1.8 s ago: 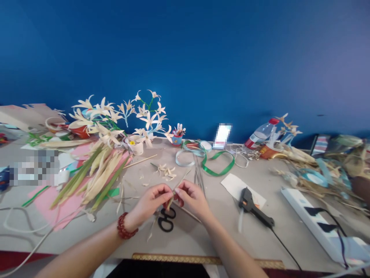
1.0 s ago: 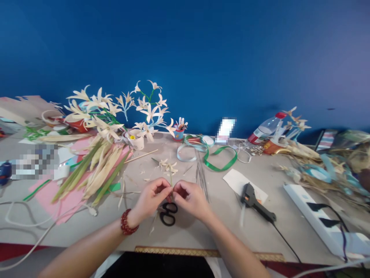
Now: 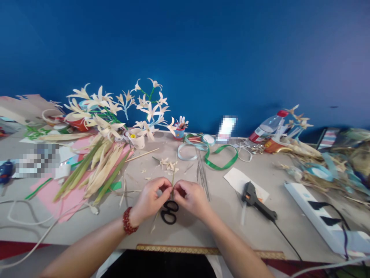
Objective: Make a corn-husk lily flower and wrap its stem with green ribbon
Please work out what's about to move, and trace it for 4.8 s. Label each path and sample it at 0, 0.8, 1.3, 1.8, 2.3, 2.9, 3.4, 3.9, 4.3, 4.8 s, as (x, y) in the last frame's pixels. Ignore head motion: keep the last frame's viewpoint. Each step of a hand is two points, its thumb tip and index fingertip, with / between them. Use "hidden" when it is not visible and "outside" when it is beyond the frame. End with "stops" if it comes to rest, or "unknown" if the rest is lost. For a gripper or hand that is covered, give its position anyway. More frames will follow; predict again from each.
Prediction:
narrow pale green corn-husk strip: (172, 190) (169, 192) (172, 193) (166, 200) (172, 187) (173, 191) (172, 188) stops
left hand: (171, 188)/(171, 192) (168, 185)/(165, 191) (169, 188)/(167, 194) (170, 193)/(168, 199) (168, 184)/(170, 187) (167, 190)/(171, 189) (167, 187)/(168, 191) (166, 188)/(171, 186) (166, 188)/(172, 189) (165, 187)/(168, 184)
right hand: (175, 192)/(176, 196) (174, 199)/(175, 201) (177, 195)/(179, 202) (181, 196)/(173, 190) (180, 187)/(177, 190) (176, 192)/(177, 193) (179, 190)/(178, 193) (179, 187)/(178, 189) stops

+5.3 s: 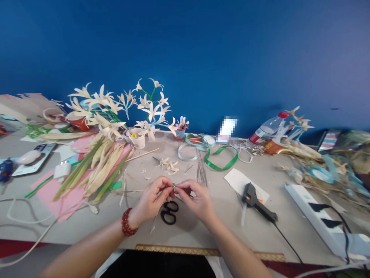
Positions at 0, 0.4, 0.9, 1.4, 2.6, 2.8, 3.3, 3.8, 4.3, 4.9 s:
narrow pale green corn-husk strip: (175, 188) (174, 189) (173, 189) (172, 194) (173, 192) (175, 196) (173, 199) (176, 196) (176, 192) (176, 190)
left hand: (170, 188)/(172, 189) (171, 186)/(170, 187) (170, 188)/(171, 188) (171, 192)/(173, 190) (170, 190)/(170, 189) (170, 197)/(176, 195) (171, 197)/(173, 197) (172, 197)/(174, 194) (173, 195)/(176, 191) (171, 194)/(177, 189)
right hand: (177, 189)/(176, 190) (176, 191)/(174, 190) (175, 191)/(174, 190) (176, 194)/(178, 194) (176, 195)/(174, 197) (177, 194)/(177, 198) (178, 198)/(176, 200) (181, 193)/(179, 196) (179, 191)/(179, 195) (178, 187)/(180, 192)

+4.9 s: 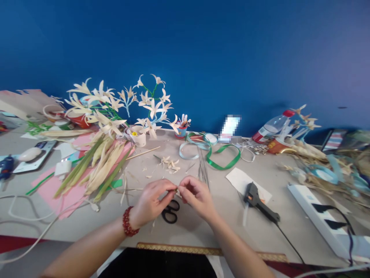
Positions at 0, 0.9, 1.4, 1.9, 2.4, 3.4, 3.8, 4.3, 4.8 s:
left hand: (173, 193)/(179, 189) (169, 193)/(172, 188) (171, 191)/(173, 189) (175, 195)/(174, 203) (171, 192)/(173, 197) (174, 192)/(175, 192) (173, 193)/(175, 193) (169, 189)/(174, 190) (174, 191)/(181, 192)
right hand: (180, 186)/(182, 191) (179, 193)/(180, 195) (181, 194)/(181, 185) (182, 197)/(184, 199) (183, 193)/(182, 184) (183, 193)/(182, 196) (184, 197)/(182, 202) (184, 194)/(179, 194) (181, 196)/(177, 196)

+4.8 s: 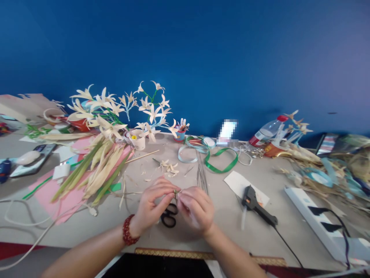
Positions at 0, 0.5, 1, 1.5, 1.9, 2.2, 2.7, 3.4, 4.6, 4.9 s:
narrow pale green corn-husk strip: (176, 193) (172, 191) (169, 192) (173, 192) (175, 192) (175, 192) (177, 193) (172, 185) (163, 179) (163, 178)
left hand: (173, 194)/(180, 195) (167, 192)/(176, 191) (166, 187)/(172, 190) (170, 192)/(172, 198) (174, 193)/(174, 199) (174, 193)/(173, 198) (172, 194)/(175, 197) (169, 186)/(171, 187) (162, 179)/(161, 179) (162, 178)/(160, 178)
right hand: (180, 199)/(175, 199) (176, 202)/(170, 197) (171, 206)/(166, 203) (175, 192)/(175, 193) (177, 190)/(179, 194) (177, 190)/(180, 195) (177, 189)/(181, 194) (190, 168)/(189, 171) (166, 188)/(166, 192) (166, 186)/(166, 190)

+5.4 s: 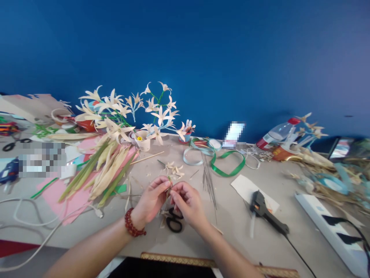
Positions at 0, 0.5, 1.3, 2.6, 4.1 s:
narrow pale green corn-husk strip: (171, 185) (164, 176) (177, 189) (174, 185) (173, 187)
thin floral wire: (166, 205) (160, 196) (166, 207) (166, 204) (176, 196)
left hand: (170, 182)/(168, 183) (161, 173)/(158, 173) (177, 190)/(175, 193) (172, 186)/(170, 186) (171, 185)/(171, 183)
right hand: (172, 191)/(173, 194) (181, 192)/(178, 189) (180, 189)/(177, 187) (173, 193)/(173, 195) (179, 193)/(176, 198)

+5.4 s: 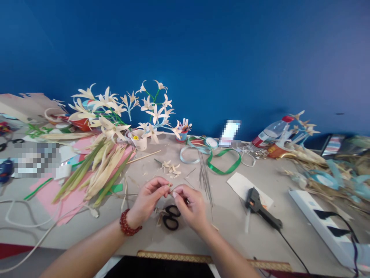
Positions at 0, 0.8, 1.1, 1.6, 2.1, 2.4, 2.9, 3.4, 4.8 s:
narrow pale green corn-husk strip: (171, 188) (170, 186) (170, 189) (171, 192) (174, 196) (175, 191) (175, 191) (173, 189) (173, 187)
thin floral wire: (173, 193) (163, 208) (162, 210) (162, 211) (164, 213) (167, 210) (168, 206) stops
left hand: (168, 187)/(168, 185) (168, 188)/(171, 188) (169, 192)/(173, 195) (171, 194)/(172, 201) (173, 197)/(171, 203) (174, 193)/(174, 199) (173, 192)/(173, 198) (172, 191)/(173, 196) (170, 190)/(170, 194)
right hand: (176, 194)/(174, 201) (170, 192)/(172, 197) (167, 196)/(174, 196) (173, 197)/(171, 190) (174, 197)/(172, 195) (176, 190)/(174, 192) (174, 194)/(173, 192) (174, 190)/(174, 191) (172, 190)/(175, 189)

